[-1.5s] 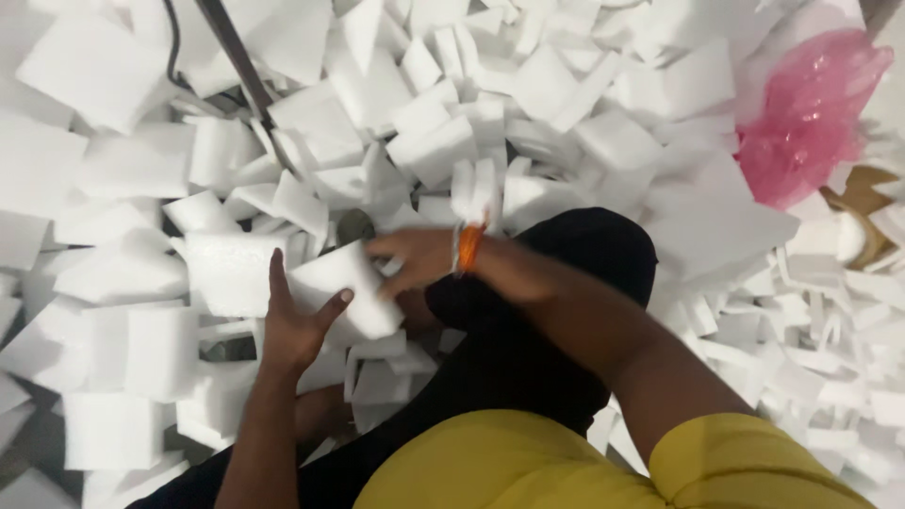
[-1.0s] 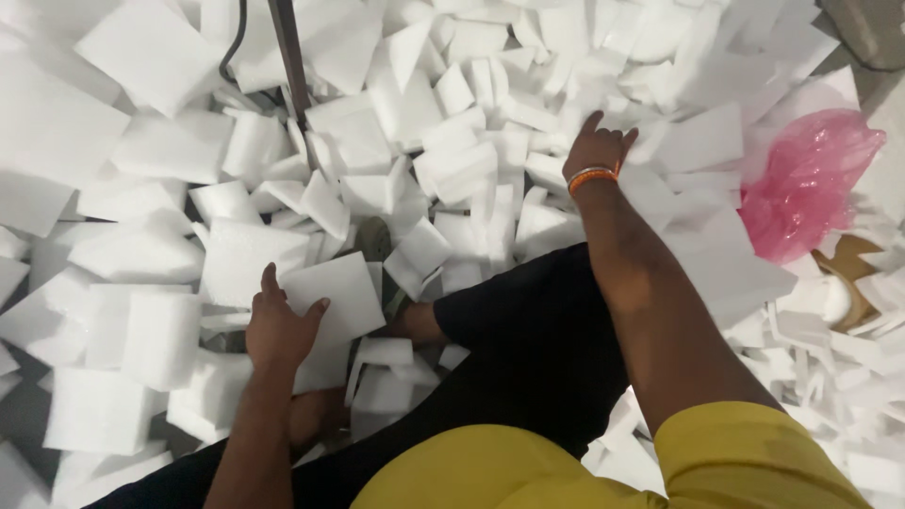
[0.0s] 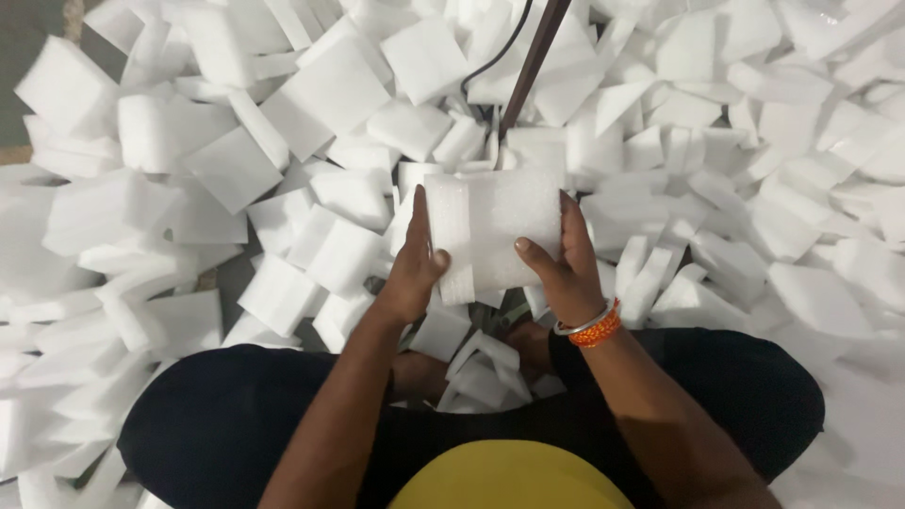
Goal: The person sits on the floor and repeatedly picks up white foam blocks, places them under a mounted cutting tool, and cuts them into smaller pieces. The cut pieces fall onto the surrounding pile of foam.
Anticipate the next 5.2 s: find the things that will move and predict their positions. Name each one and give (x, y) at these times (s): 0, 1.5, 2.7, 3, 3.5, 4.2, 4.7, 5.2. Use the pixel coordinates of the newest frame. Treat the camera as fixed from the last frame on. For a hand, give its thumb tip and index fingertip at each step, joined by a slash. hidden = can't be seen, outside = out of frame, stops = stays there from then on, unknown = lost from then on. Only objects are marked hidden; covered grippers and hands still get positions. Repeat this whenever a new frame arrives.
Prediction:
flat white foam square: (451, 238) outside (405, 165) (404, 117) outside (399, 54) (425, 161) (409, 163)
L-shaped white foam piece: (515, 229) outside (476, 147) (469, 107) outside (467, 38) (494, 151) (488, 157)
left hand: (448, 241)/(419, 186) outside (423, 183)/(367, 110) (402, 125)/(373, 79) outside (377, 54)/outside (453, 222)/(389, 104) (380, 161)/(408, 127)
right hand: (520, 239)/(539, 186) outside (500, 154)/(506, 91) (495, 94)/(495, 57) outside (477, 27)/outside (518, 132)/(495, 118) (507, 126)/(511, 78)

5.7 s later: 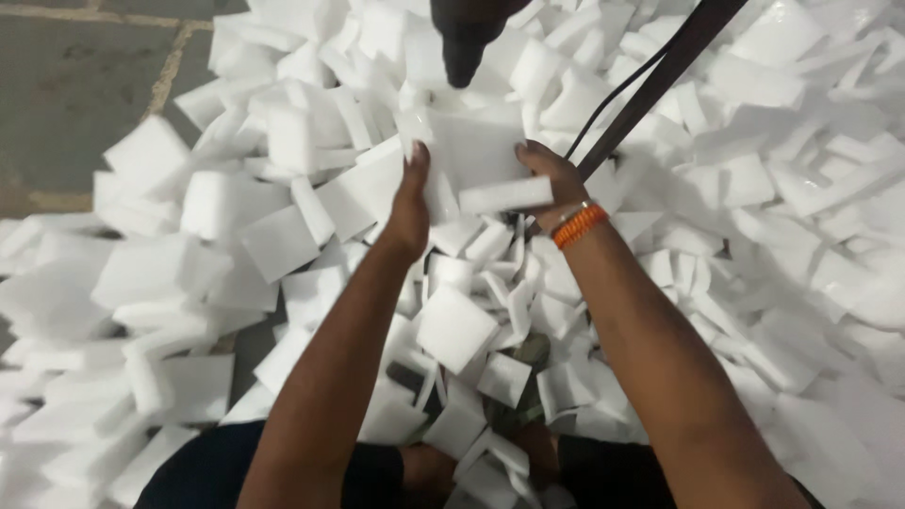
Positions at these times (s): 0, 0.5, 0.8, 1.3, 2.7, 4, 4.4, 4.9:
flat white foam square: (428, 167) (414, 92) (415, 156) (414, 272) hidden hidden hidden hidden
L-shaped white foam piece: (492, 167) (493, 116) (481, 159) (490, 270) hidden hidden hidden hidden
flat white foam square: hidden hidden hidden hidden hidden (535, 378) (506, 390) (513, 366)
L-shaped white foam piece: hidden hidden hidden hidden hidden (842, 467) (842, 467) (807, 458)
left hand: (417, 150)/(436, 139) (397, 71)/(407, 74) (394, 138)/(413, 128) (410, 321)/(407, 245) (134, 384)/(99, 355) (534, 428)/(505, 344) (522, 427)/(501, 372) (536, 385)/(499, 336)
right hand: (520, 148)/(505, 143) (512, 84)/(501, 88) (506, 135)/(491, 135) (524, 242)/(507, 218) (579, 288)/(577, 281) (526, 408)/(547, 378) (636, 412)/(640, 395) (819, 471)/(855, 474)

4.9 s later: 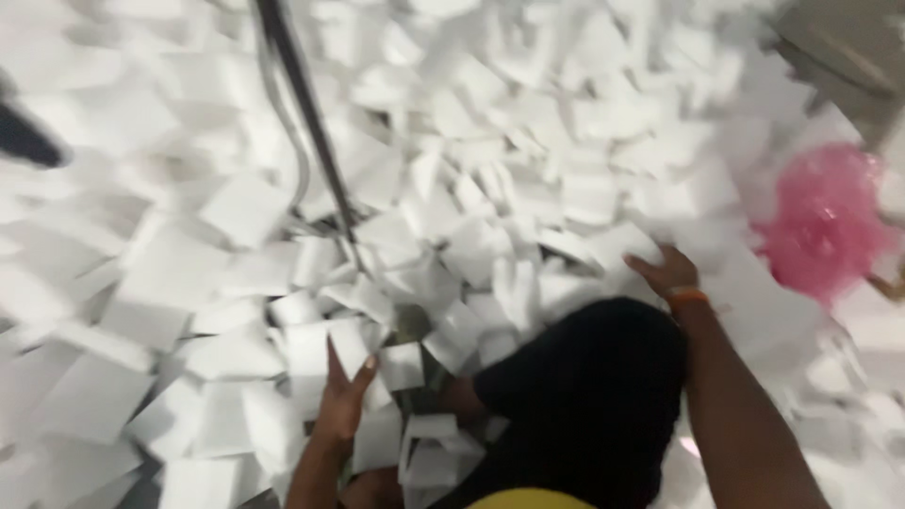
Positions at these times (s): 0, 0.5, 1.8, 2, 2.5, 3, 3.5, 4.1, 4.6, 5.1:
flat white foam square: (351, 356) (262, 352) (111, 253) (74, 198) (59, 213) (258, 376) (251, 474) (191, 312) (99, 211) (64, 196)
L-shaped white foam piece: (619, 252) (359, 244) (161, 216) (118, 165) (107, 176) (306, 338) (317, 434) (251, 270) (141, 161) (112, 154)
left hand: (373, 359)/(328, 337) (247, 367)/(249, 333) (57, 250)/(116, 223) outside/(60, 152) outside/(1, 169) (238, 397)/(192, 366) (307, 500)/(194, 442) (206, 322)/(140, 283) (61, 213)/(64, 185) (3, 192)/(9, 162)
right hand: (625, 257)/(650, 241) (395, 263)/(395, 175) (177, 188)/(166, 170) (117, 121)/(102, 105) (103, 148)/(107, 108) (302, 305)/(304, 270) (331, 401)/(321, 337) (258, 266)/(265, 197) (145, 153)/(144, 88) (95, 144)/(110, 66)

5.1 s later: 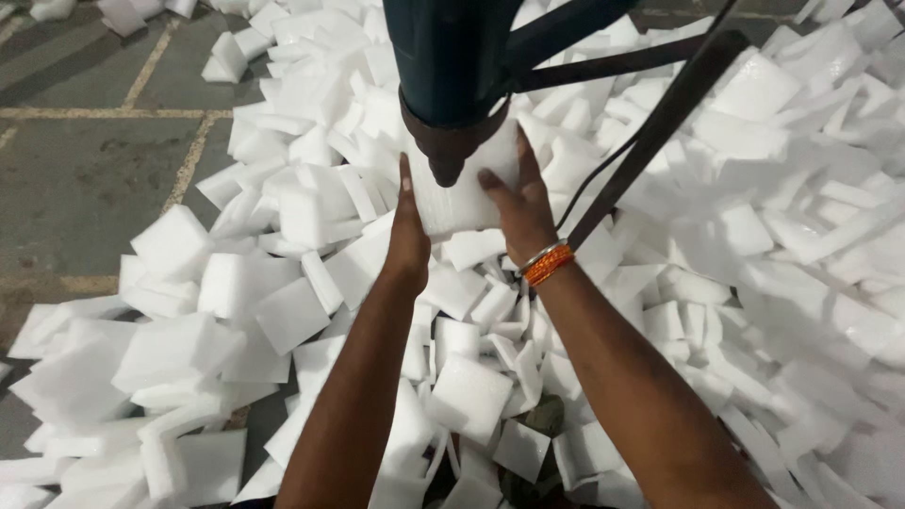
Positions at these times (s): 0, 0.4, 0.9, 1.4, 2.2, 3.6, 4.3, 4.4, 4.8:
flat white foam square: (427, 191) (428, 259) (410, 357) (424, 312) (411, 214) hidden hidden hidden hidden
L-shaped white foam piece: (481, 184) (484, 251) (471, 341) (487, 302) (475, 213) hidden hidden hidden hidden
left hand: (406, 175)/(407, 151) (414, 258)/(404, 223) (420, 361)/(405, 299) (434, 368)/(394, 255) (387, 192)/(421, 173) outside (432, 443)/(415, 361) (436, 463)/(429, 372) (393, 366)/(392, 331)
right hand: (477, 173)/(508, 124) (485, 256)/(511, 203) (543, 299)/(527, 268) (500, 264)/(493, 231) (499, 192)/(490, 160) (442, 319)/(434, 293) (580, 457)/(580, 429) (571, 465)/(571, 435) (572, 470)/(573, 441)

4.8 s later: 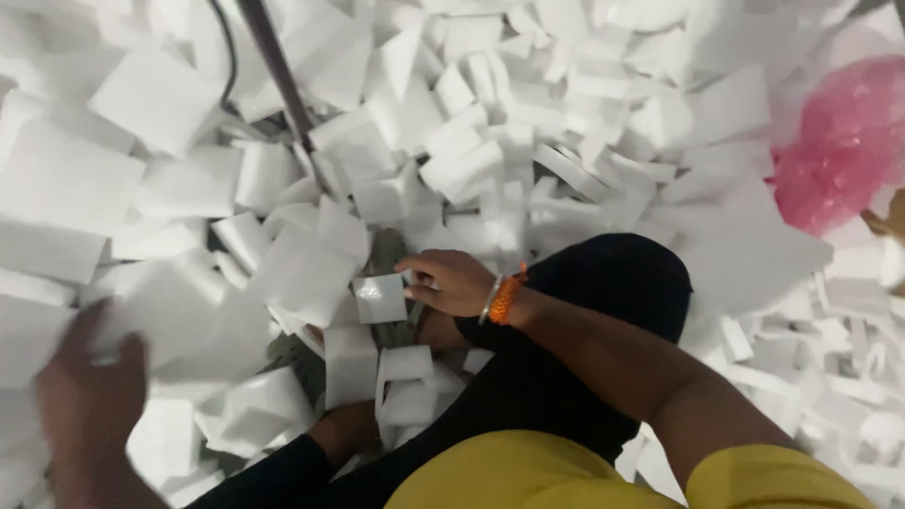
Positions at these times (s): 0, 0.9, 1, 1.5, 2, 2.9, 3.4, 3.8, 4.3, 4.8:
flat white foam square: hidden (340, 297) (369, 306) (374, 302) (367, 299) (316, 320) (266, 344) (240, 355) (172, 248) outside
L-shaped white foam piece: hidden hidden hidden hidden (544, 202) (450, 190) (325, 315) (316, 296) (235, 198) (49, 1)
left hand: (145, 337)/(110, 302) (379, 321)/(321, 287) (398, 327)/(334, 283) (409, 315)/(336, 272) (403, 314)/(324, 274) (307, 330)/(301, 295) (260, 362)/(238, 294) (268, 363)/(168, 302) (119, 244)/(157, 200) outside
right hand: (409, 294)/(400, 267) (438, 295)/(423, 262) (500, 192)/(511, 180) (530, 167)/(549, 173) (553, 206)/(547, 174) (475, 228)/(466, 144) (358, 333)/(341, 239) (330, 305)/(320, 219) (248, 184)/(236, 126) outside

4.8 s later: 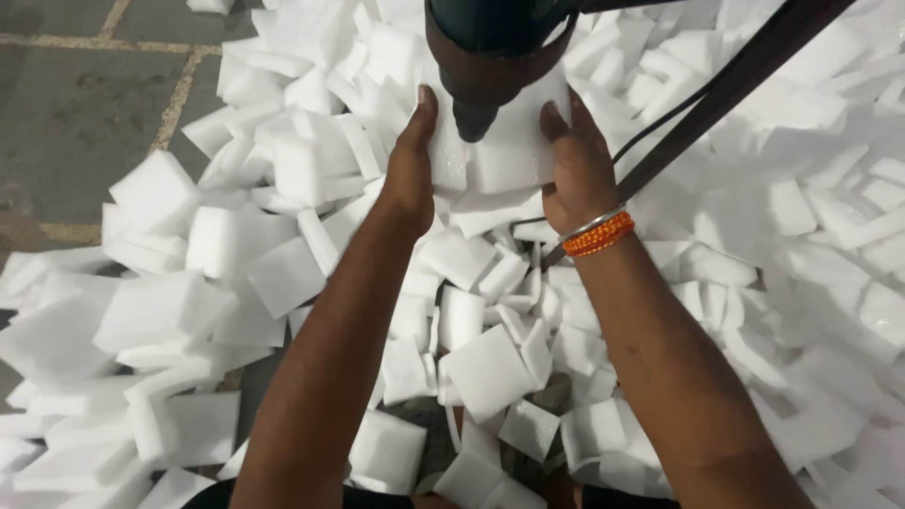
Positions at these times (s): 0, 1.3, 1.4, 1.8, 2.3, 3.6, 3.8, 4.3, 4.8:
flat white foam square: (447, 141) (437, 372) (435, 400) (433, 426) (447, 307) (451, 247) (448, 305) (458, 448) (436, 387)
L-shaped white foam piece: (515, 139) (508, 361) (509, 388) (533, 422) (525, 300) (518, 247) (515, 302) (545, 431) (520, 397)
left hand: (418, 98)/(440, 101) (405, 363)/(408, 306) (416, 398)/(402, 318) outside/(381, 351) (449, 333)/(418, 254) (426, 256)/(426, 206) (423, 317)/(429, 264) outside/(425, 450) (412, 390)/(446, 337)
right hand: (548, 108)/(540, 77) (521, 369)/(544, 307) (536, 380)/(549, 313) (614, 413)/(562, 332) (544, 314)/(562, 241) (523, 262)/(548, 200) (522, 322)/(551, 256) (574, 453)/(582, 359) (546, 380)/(563, 310)

